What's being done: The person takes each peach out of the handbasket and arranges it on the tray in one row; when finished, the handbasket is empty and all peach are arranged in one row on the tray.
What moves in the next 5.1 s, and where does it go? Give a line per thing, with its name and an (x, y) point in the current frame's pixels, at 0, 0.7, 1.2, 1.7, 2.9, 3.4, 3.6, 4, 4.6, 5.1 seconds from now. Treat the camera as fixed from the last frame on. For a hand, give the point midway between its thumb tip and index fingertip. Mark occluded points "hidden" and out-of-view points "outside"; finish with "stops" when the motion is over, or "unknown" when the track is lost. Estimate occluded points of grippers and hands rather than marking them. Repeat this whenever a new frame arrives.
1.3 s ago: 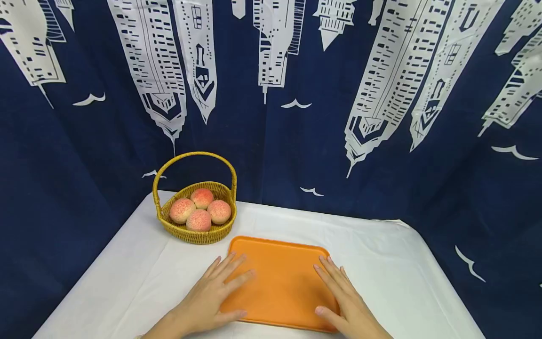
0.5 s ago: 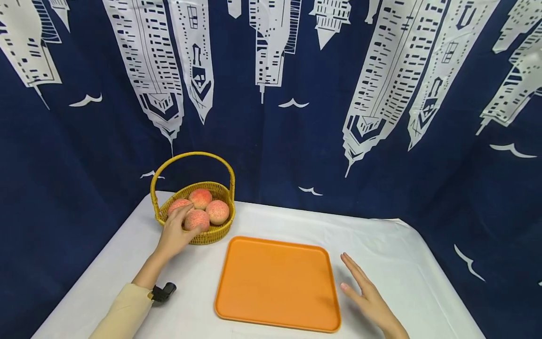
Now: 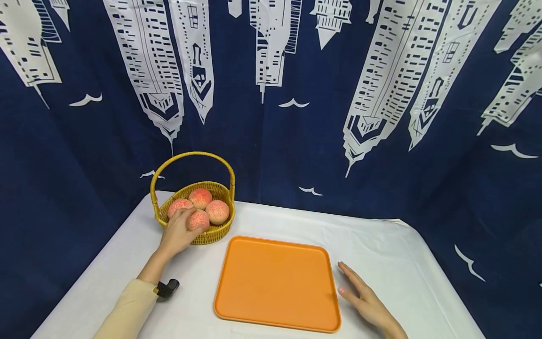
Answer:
pink peach: (197, 221) (197, 221) (198, 221) (200, 215) (301, 260) (318, 274) (319, 278) stops
left hand: (205, 217) (204, 217) (204, 217) (206, 211) (311, 257) (329, 271) (331, 273) (331, 274) (330, 276) (302, 244)
right hand: (344, 275) (340, 280) (338, 282) stops

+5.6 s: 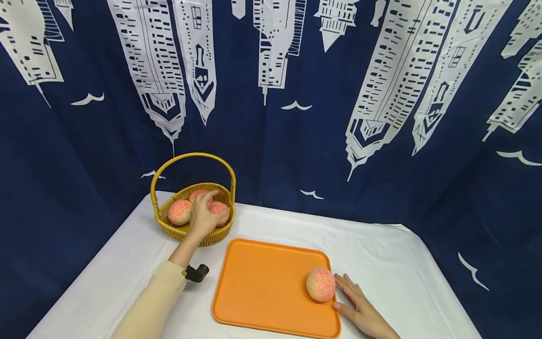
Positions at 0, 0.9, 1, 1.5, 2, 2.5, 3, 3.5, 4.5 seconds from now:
pink peach: (218, 213) (218, 214) (218, 214) (218, 215) (216, 208) (233, 216) (270, 250) (289, 275) (289, 278)
left hand: (230, 201) (224, 208) (224, 208) (225, 210) (222, 205) (239, 214) (277, 249) (296, 273) (298, 277)

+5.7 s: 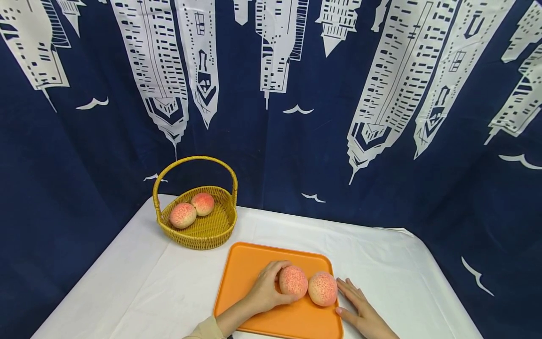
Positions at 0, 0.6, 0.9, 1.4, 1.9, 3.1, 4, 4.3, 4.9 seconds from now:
pink peach: (183, 216) (183, 216) (183, 216) (183, 214) (186, 214) (191, 207) (248, 252) (262, 268) (264, 275)
left hand: (301, 278) (226, 214) (194, 203) (192, 205) (192, 208) (198, 204) (256, 250) (271, 265) (274, 273)

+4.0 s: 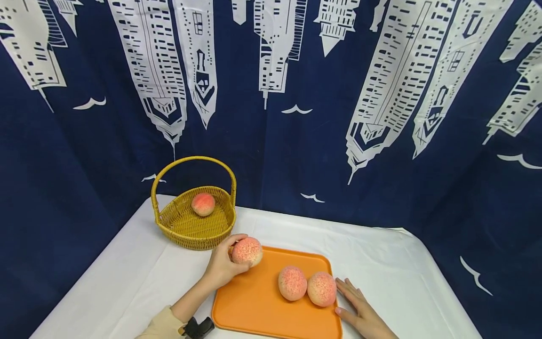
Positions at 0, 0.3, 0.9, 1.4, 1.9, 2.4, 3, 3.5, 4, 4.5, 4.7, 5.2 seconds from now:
pink peach: (247, 252) (261, 268) (263, 275) stops
pink peach: (203, 204) (203, 204) (203, 204) (203, 204) (203, 204) (203, 204) (203, 204) (202, 205) (201, 205) (208, 201) (214, 202) (223, 233)
left hand: (255, 251) (270, 265) (273, 273) (274, 275) (272, 267) (224, 203) (210, 196) (209, 201) (206, 203) (215, 199) (220, 201) (230, 234)

